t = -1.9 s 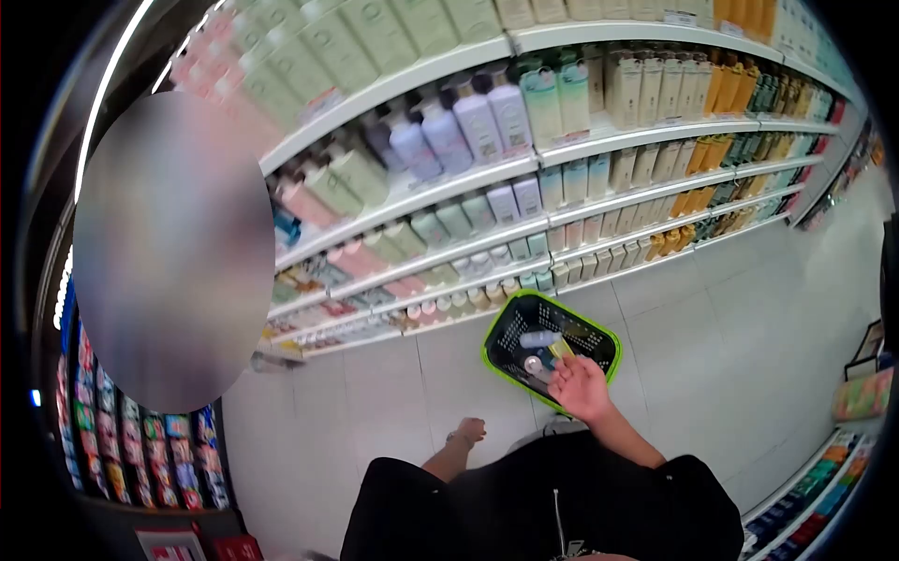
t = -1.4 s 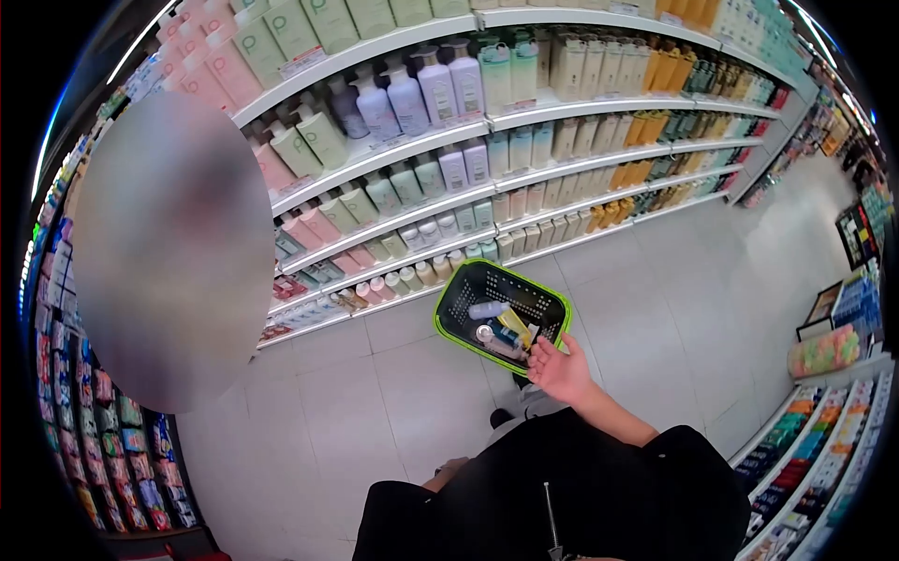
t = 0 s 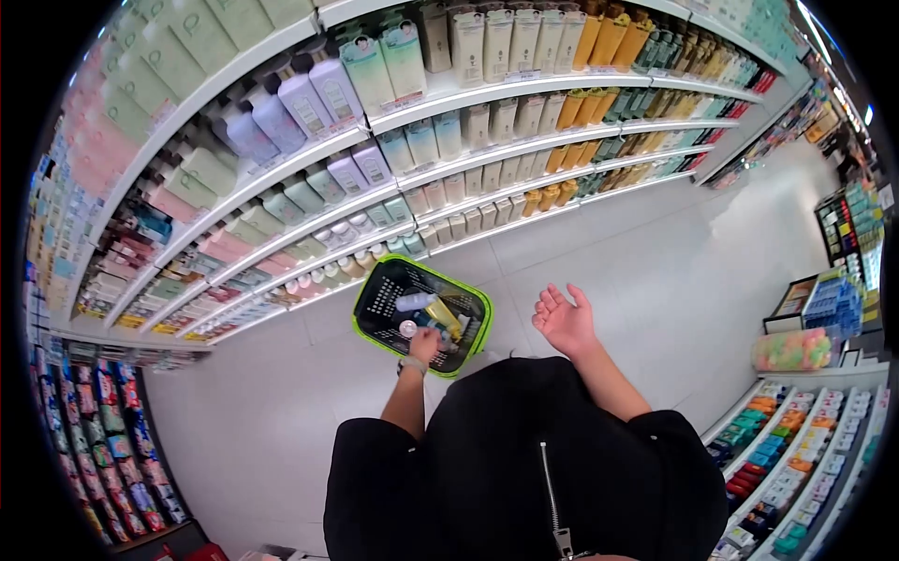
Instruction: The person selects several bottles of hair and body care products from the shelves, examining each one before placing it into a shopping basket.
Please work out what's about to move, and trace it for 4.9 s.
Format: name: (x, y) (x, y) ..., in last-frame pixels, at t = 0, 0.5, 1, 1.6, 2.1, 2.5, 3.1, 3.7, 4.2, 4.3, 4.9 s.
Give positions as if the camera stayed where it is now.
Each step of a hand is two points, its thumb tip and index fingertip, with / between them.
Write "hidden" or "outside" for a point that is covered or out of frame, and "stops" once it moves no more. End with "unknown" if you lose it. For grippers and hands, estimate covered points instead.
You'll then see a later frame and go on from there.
mint green and white pump bottle: (403, 62) (403, 62) (403, 62) (405, 59) (436, 59) (438, 119) (430, 166) (431, 230) (481, 266) (494, 279) (494, 337)
left hand: (437, 330)/(438, 332) (400, 299)/(399, 295) (394, 283)/(392, 280) (393, 286)/(388, 283) (413, 276)/(405, 270) (435, 213)/(423, 193) (442, 230)/(444, 212) (448, 294)/(442, 268) (455, 265)/(452, 257) (481, 265)/(472, 261) (499, 328)/(478, 323)
right hand: (567, 286)/(553, 290) (495, 220)/(501, 212) (418, 83)/(435, 58) (406, 79)/(417, 60) (419, 83)/(429, 63) (436, 117)/(430, 116) (439, 121)/(414, 128) (419, 205)/(411, 200) (479, 284)/(486, 245) (492, 300)/(496, 261) (516, 346)/(505, 314)

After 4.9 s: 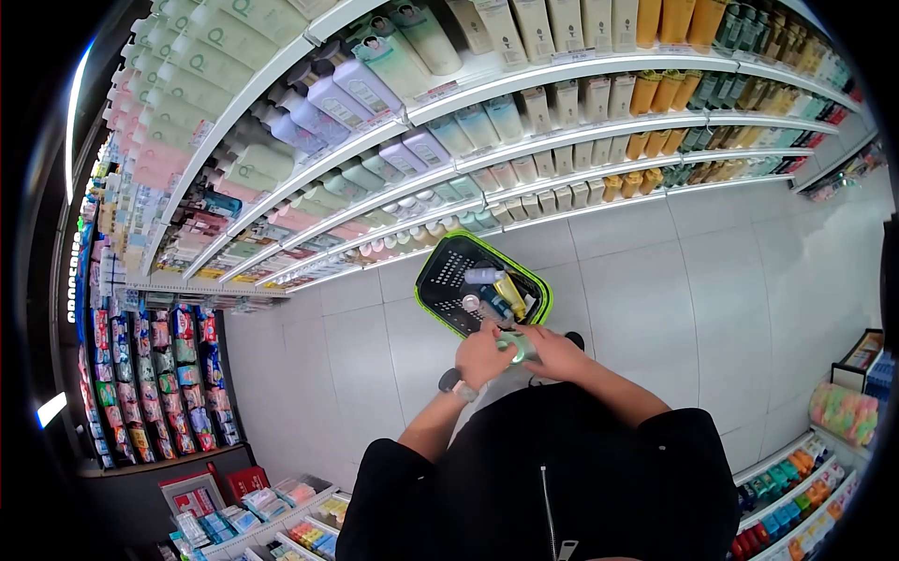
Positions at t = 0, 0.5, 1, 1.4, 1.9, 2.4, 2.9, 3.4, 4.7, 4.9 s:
mint green and white pump bottle: (514, 346) (446, 311) (484, 310) (501, 326) stops
left hand: (511, 344)/(492, 334) (459, 320)/(447, 305) (489, 310)/(476, 307) (498, 322)/(491, 328) (457, 330)/(456, 331) (494, 321)/(495, 321) (587, 290)/(587, 288) (626, 215)/(615, 224) (646, 160)/(653, 174) (657, 171)/(665, 185)
right hand: (526, 364)/(523, 329) (508, 372)/(513, 351) (497, 383)/(506, 374) (505, 379)/(514, 371) (499, 374)/(507, 361) (566, 364)/(576, 340) (635, 354)/(643, 330) (665, 266)/(672, 246) (683, 28)/(688, 14) (676, 25)/(686, 14)

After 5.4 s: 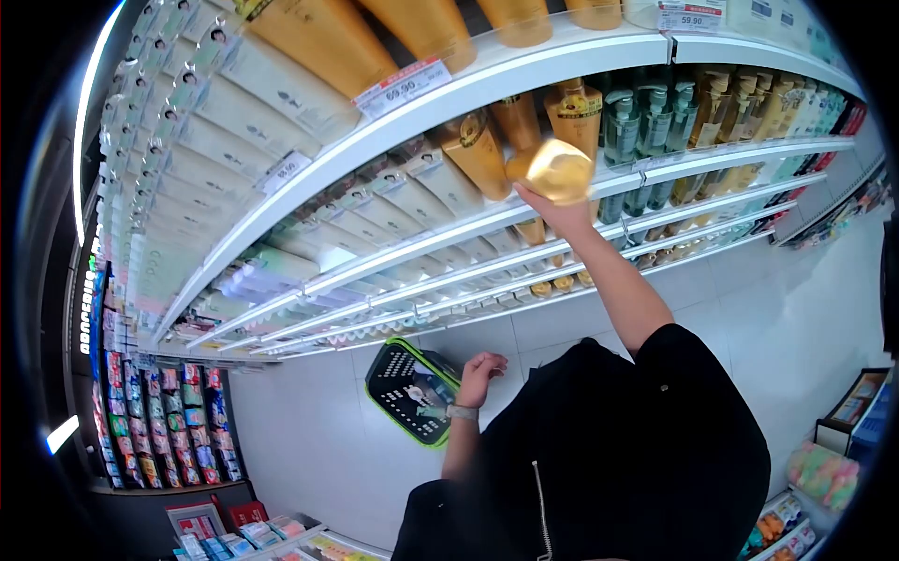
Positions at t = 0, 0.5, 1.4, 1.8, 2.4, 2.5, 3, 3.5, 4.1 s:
golden orange pump bottle: (553, 173) (451, 339) (377, 459) (383, 437) (427, 407) (433, 403) (455, 388) stops
left hand: (495, 359)/(501, 363) (430, 396)/(446, 353) (359, 471)/(355, 459) (374, 435)/(371, 441) (421, 406)/(424, 417) (428, 401)/(426, 410) (454, 388)/(450, 390) (423, 423)/(422, 424) (433, 452)/(430, 449)
right hand: (517, 193)/(538, 166) (435, 372)/(424, 326) (388, 469)/(354, 443) (391, 442)/(364, 425) (418, 394)/(420, 375) (421, 394)/(428, 375) (432, 391)/(436, 376) (408, 423)/(411, 401) (434, 461)/(442, 434)

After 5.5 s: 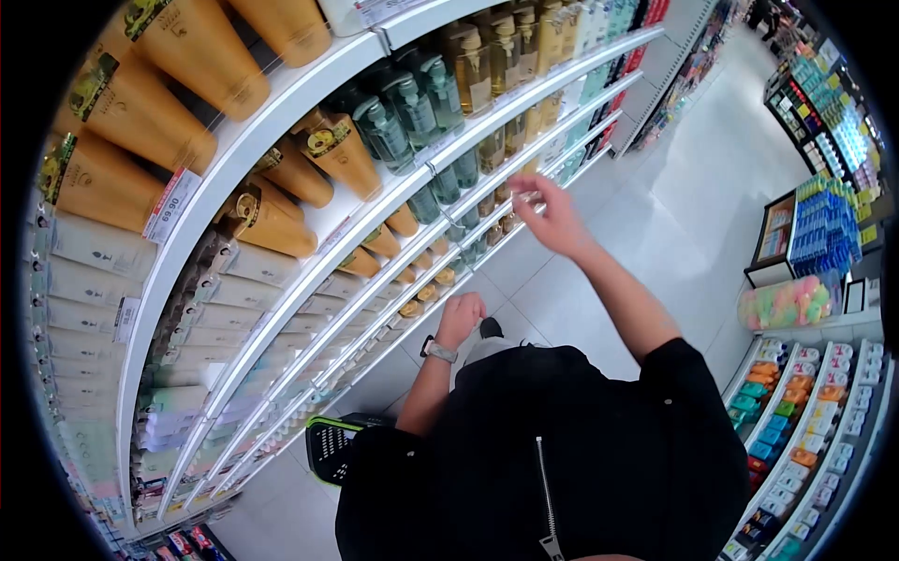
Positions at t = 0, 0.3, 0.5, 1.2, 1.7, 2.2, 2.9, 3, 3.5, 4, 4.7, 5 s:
translucent dark green pump bottle: (441, 93) (441, 93) (442, 97) (484, 84) (506, 126) (507, 123) (485, 172) (474, 186) (402, 341) (401, 454) (362, 451) (387, 444)
left hand: (474, 296)/(478, 317) (452, 287)/(460, 302) (454, 272)/(460, 284) (507, 174)/(489, 164) (536, 149)/(523, 138) (540, 143)/(522, 135) (513, 193)/(498, 184) (502, 212)/(491, 198) (433, 384)/(420, 370) (413, 484)/(413, 469) (472, 500)/(476, 493) (479, 489)/(484, 486)
right hand: (517, 204)/(512, 183) (463, 92)/(447, 68) (443, 75)/(429, 56) (499, 51)/(487, 32) (505, 54)/(495, 51) (509, 51)/(498, 50) (468, 85)/(447, 93) (450, 100)/(428, 109) (348, 351)/(333, 334) (382, 482)/(372, 474) (364, 458)/(358, 455) (386, 452)/(383, 447)

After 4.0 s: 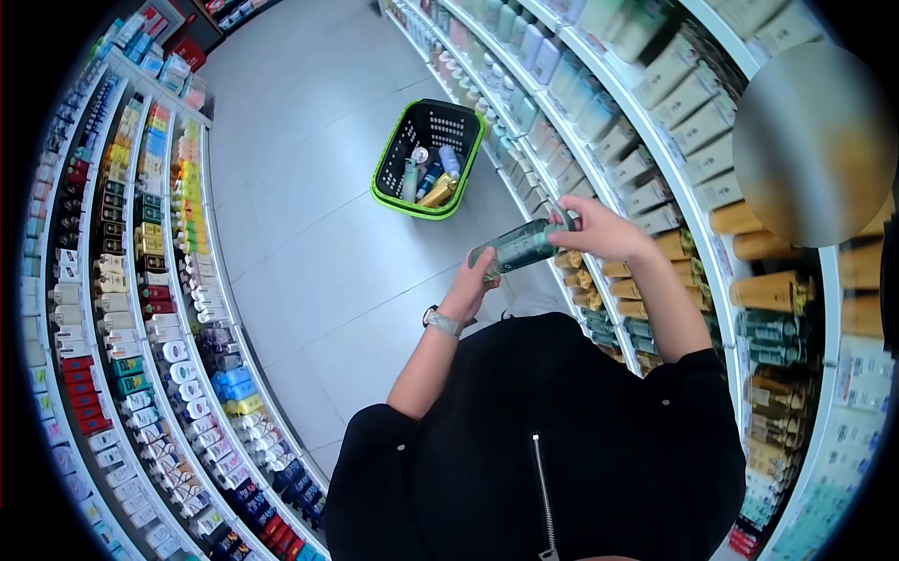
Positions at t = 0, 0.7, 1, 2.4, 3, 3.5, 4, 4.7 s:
translucent dark green pump bottle: (520, 245) (449, 163) (438, 187) hidden hidden hidden hidden hidden
left hand: (489, 250)/(495, 251) (380, 281)/(387, 286) (394, 292)/(396, 298) (383, 157)/(386, 160) (472, 183)/(470, 186) (521, 309)/(521, 313) (561, 409)/(558, 410) (654, 473)/(653, 474)
right hand: (552, 239)/(555, 226) (453, 172)/(455, 165) (438, 191)/(442, 189) (487, 142)/(486, 144) (523, 233)/(527, 234) (533, 375)/(537, 370) (545, 450)/(550, 444) (632, 509)/(633, 505)

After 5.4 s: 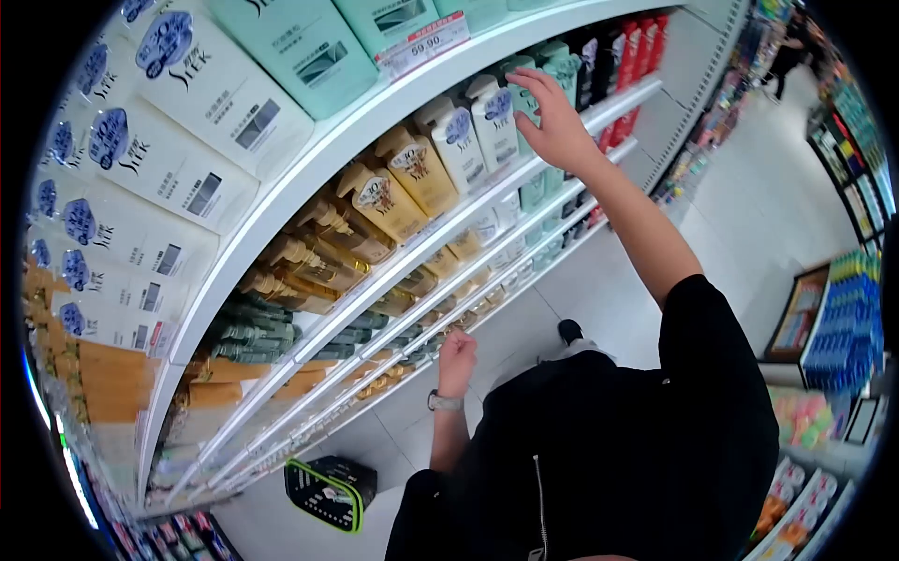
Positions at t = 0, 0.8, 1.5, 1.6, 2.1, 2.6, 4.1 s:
white pump bottle with blue label: (494, 123) (501, 131) (556, 307) (517, 336) (404, 476) (360, 513) (294, 519)
left hand: (475, 344)/(473, 345) (532, 343)/(527, 346) (525, 314)/(565, 296) (494, 349)/(535, 327) (395, 500)/(414, 477) (365, 532)/(363, 527) (291, 535)/(288, 537)
right hand: (521, 114)/(512, 81) (506, 110)/(488, 99) (558, 280)/(532, 273) (498, 323)/(462, 315) (378, 517)/(353, 507) (335, 539)/(327, 528) (274, 520)/(272, 518)

